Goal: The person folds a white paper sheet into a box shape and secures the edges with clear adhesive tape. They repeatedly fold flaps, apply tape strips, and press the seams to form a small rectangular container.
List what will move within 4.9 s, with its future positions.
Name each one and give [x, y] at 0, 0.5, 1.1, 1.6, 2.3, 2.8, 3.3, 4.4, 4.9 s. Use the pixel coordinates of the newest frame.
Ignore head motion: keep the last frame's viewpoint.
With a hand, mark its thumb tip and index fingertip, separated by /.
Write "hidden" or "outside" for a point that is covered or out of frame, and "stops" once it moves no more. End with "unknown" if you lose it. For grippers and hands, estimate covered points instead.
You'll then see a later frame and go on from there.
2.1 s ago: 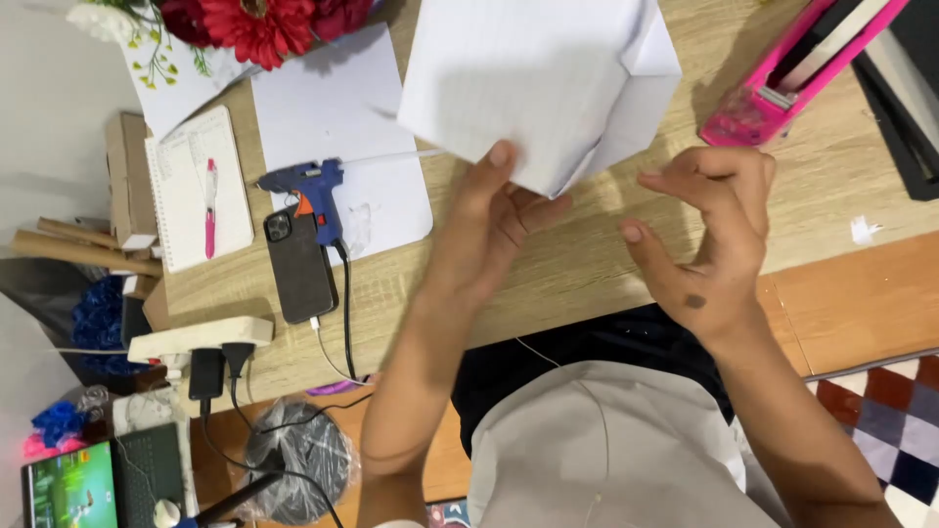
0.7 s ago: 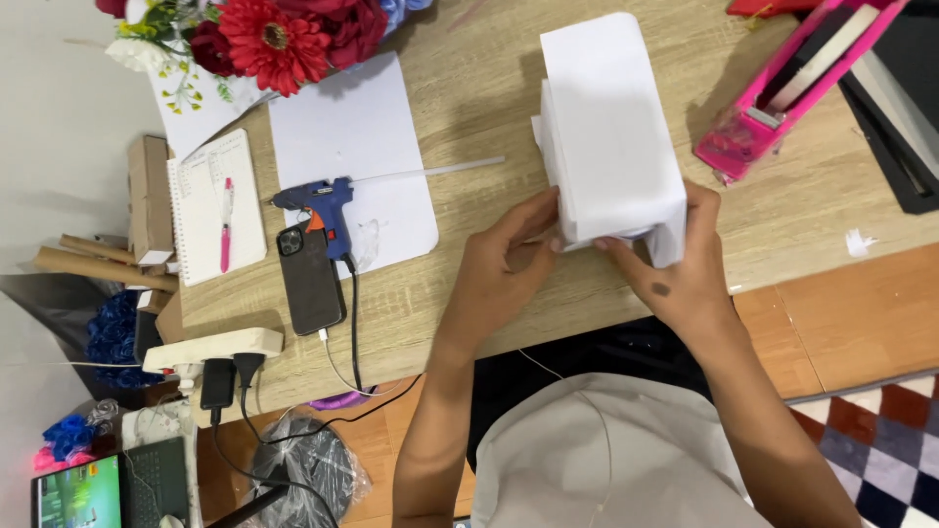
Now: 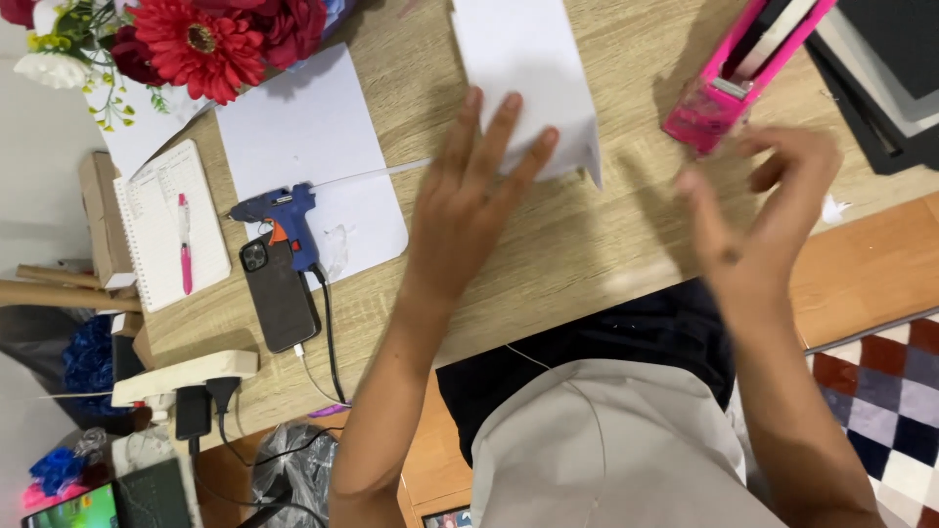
white folded paper box: [525, 81] [505, 21] [505, 21] [505, 21] [497, 20] [494, 22] [500, 38] stops
pink tape dispenser: [748, 66] [771, 62] [771, 56] [762, 60] [744, 62] [744, 62] [744, 62] [744, 62] [774, 54]
left hand: [475, 159]/[546, 136] [769, 82]/[739, 49] [711, 172]/[692, 98] [561, 183]/[534, 144] [471, 128]/[412, 81] [475, 126]/[418, 87] [477, 129]/[433, 99] [470, 165]/[455, 142] [745, 97]/[729, 36]
right hand: [683, 167]/[744, 136] [708, 164]/[727, 146] [709, 153]/[736, 138] [702, 155]/[742, 111] [507, 133]/[472, 92] [467, 117]/[465, 96] [463, 89]/[464, 89] [701, 151]/[628, 90] [717, 152]/[732, 131]

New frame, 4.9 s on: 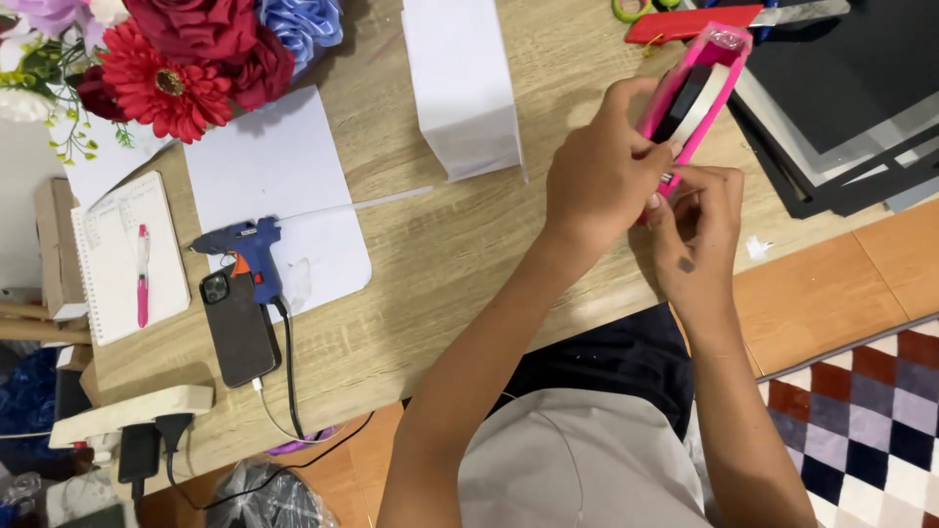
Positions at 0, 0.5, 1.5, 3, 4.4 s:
pink tape dispenser: [693, 110] [681, 107] [668, 114] stops
left hand: [670, 145]/[655, 92] [649, 201]/[627, 157] [485, 261]/[512, 231] [454, 192]/[460, 178] [484, 180]/[483, 175]
right hand: [651, 192]/[664, 174] [645, 189]/[661, 169] [521, 266]/[511, 228] [489, 186]/[501, 160] [538, 155]/[479, 124]

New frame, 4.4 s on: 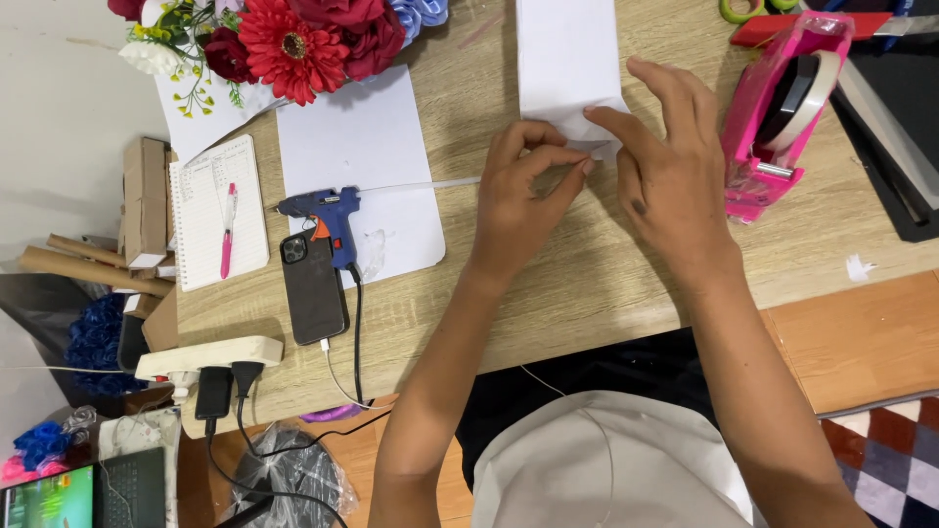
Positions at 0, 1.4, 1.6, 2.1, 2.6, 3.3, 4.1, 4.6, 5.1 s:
pink tape dispenser: [785, 114] [785, 114] [785, 114] [785, 114] [785, 114] [793, 112] [780, 112] [767, 123] [767, 123]
white tape strip: [590, 151] [678, 247] [862, 245] [912, 284] [895, 284] [903, 284] stops
left hand: [588, 166]/[588, 160] [635, 267]/[631, 269] [775, 296]/[790, 261] [875, 261]/[835, 266] [801, 258]/[806, 262] [806, 138]/[781, 167] [716, 240]/[698, 233] [615, 252]/[601, 244] [559, 145]/[554, 154]
right hand: [649, 144]/[596, 108] [658, 264]/[659, 212] [838, 252]/[848, 231] [904, 284]/[932, 273] outside [761, 186]/[773, 175] [783, 190]/[818, 158] [605, 226]/[604, 185] [588, 134]/[591, 123]

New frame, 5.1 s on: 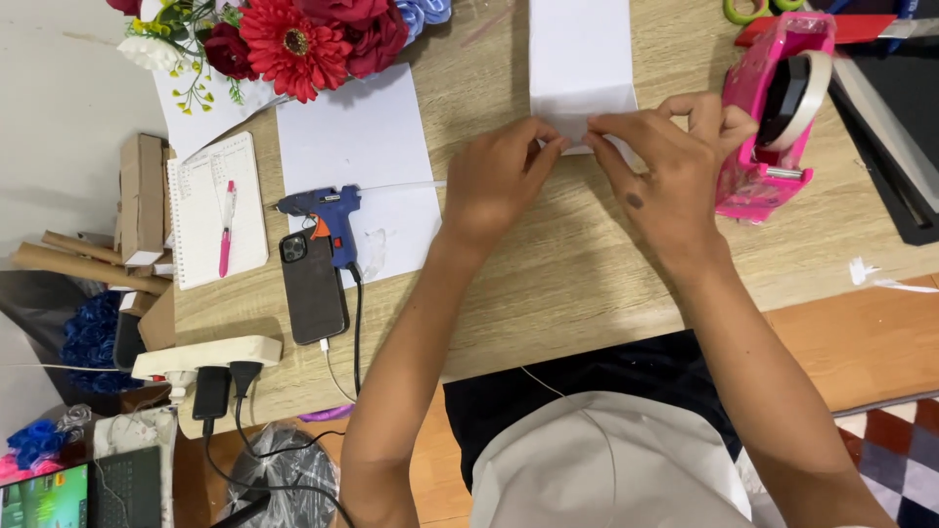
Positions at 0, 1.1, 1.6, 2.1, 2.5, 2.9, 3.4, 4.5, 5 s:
white folded paper box: [581, 66] [585, 69] [591, 75] [588, 77] [585, 73] [581, 72] [576, 74] [597, 104] [605, 99]
left hand: [561, 142]/[556, 151] [583, 108]/[559, 126] [577, 100]/[551, 135] [580, 99]/[549, 131] [579, 101]/[549, 129] [562, 99]/[542, 135] [591, 102]/[543, 94] [526, 121]/[536, 90] [565, 145]/[542, 89]
right hand: [591, 130]/[594, 119] [613, 90]/[610, 61] [611, 87]/[619, 62] [612, 84]/[615, 67] [610, 87]/[624, 64] [606, 90]/[625, 68] [609, 92]/[614, 75] [661, 165]/[677, 115] [642, 196]/[653, 126]

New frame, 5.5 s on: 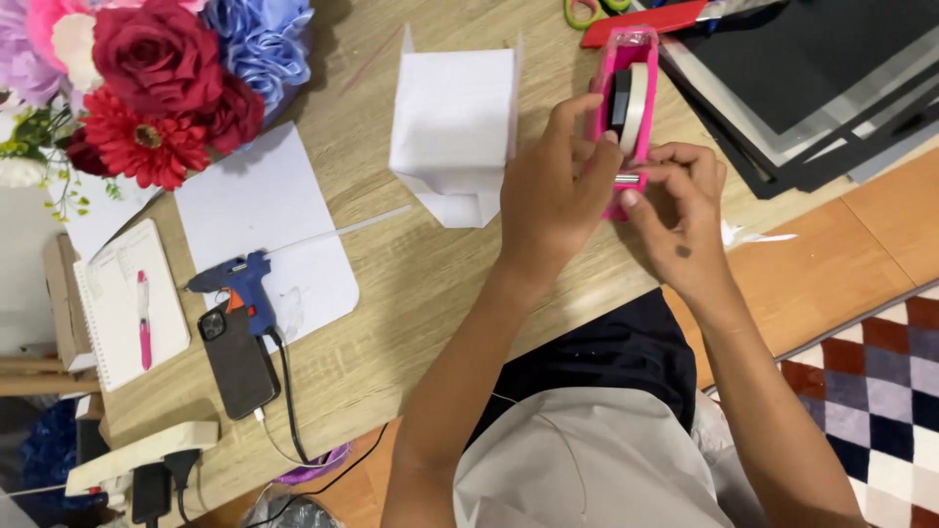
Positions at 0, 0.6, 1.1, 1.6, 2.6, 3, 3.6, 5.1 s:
white folded paper box: [455, 129] [455, 129] [455, 129] [432, 129] [433, 128] [434, 129] [432, 134] [433, 139]
pink tape dispenser: [625, 117] [620, 120] [610, 129] [587, 142] stops
clear tape piece: hidden [612, 196] [535, 222] [360, 235] [399, 187] [403, 183] [409, 185] [406, 194]
left hand: [608, 142]/[603, 101] [621, 202]/[594, 168] [540, 238]/[528, 256] [371, 259]/[347, 220] [406, 192]/[381, 152] [408, 190]/[381, 147] [411, 193]/[370, 157] [398, 206]/[381, 171]
right hand: [625, 190]/[624, 179] [622, 192]/[622, 181] [614, 194]/[639, 159] [401, 187]/[412, 185] [423, 173]/[415, 146] [413, 176]/[399, 164] [415, 177]/[400, 165] [405, 231]/[411, 150]

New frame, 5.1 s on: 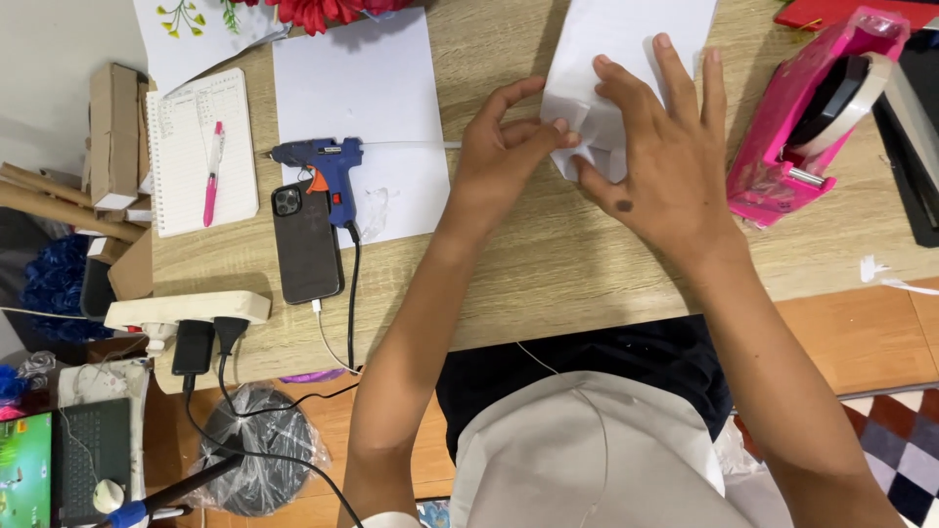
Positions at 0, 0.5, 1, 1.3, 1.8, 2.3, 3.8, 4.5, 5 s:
white folded paper box: [624, 66] [608, 79] [602, 88] [594, 89] [603, 77] [600, 81] [623, 147] [694, 136] [683, 225]
left hand: [567, 128]/[549, 85] [576, 138]/[540, 84] [575, 130]/[536, 80] [579, 127]/[535, 74] [574, 121]/[543, 94] [544, 110]/[548, 85] [557, 178]/[535, 161] [675, 263]/[506, 99] [727, 349]/[610, 220]
right hand: [562, 159]/[604, 69] [581, 124]/[612, 89] [587, 123]/[609, 94] [585, 122]/[610, 90] [569, 112]/[616, 89] [574, 112]/[613, 90] [771, 216]/[728, 136] [704, 274]/[844, 111] [681, 354]/[750, 229]

